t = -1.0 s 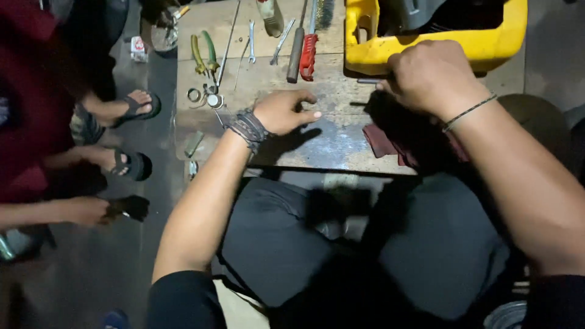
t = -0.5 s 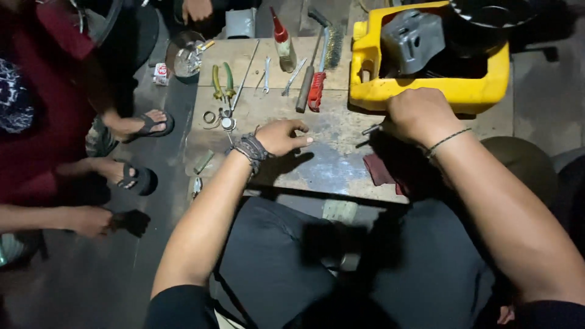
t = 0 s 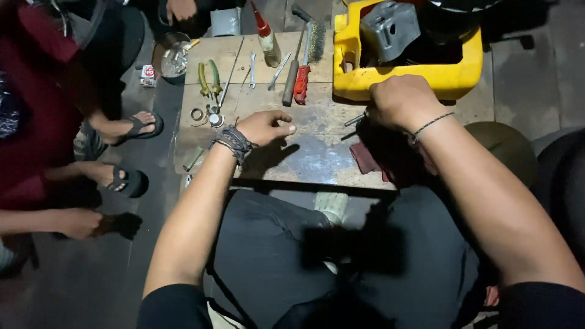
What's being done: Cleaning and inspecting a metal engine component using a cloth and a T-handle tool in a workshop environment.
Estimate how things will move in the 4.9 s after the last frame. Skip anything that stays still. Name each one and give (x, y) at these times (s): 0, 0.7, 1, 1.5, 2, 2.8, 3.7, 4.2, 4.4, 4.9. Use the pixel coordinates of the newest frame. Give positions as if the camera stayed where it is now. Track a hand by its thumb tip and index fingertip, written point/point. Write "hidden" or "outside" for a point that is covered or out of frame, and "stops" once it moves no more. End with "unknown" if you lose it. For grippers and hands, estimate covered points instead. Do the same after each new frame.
metal T-handle tool: (362, 116) (396, 116) (440, 127) (467, 130) (463, 136) (441, 122) (446, 120) (438, 118) (443, 138) (459, 130)
left hand: (295, 127)/(289, 120) (350, 138)/(338, 120) (408, 152)/(401, 94) (467, 156)/(469, 124) (449, 149)/(437, 141) (425, 136)/(416, 128) (425, 126)/(415, 122) (419, 127)/(408, 122) (422, 144)/(414, 138) (445, 140)/(431, 132)
right hand: (370, 112)/(380, 99) (392, 105)/(413, 104) (487, 100)/(514, 131) (519, 115)/(522, 128) (546, 118)/(520, 90) (480, 135)/(464, 118) (491, 136)/(457, 139) (500, 129)/(451, 143) (519, 100)/(473, 120) (524, 105)/(507, 153)

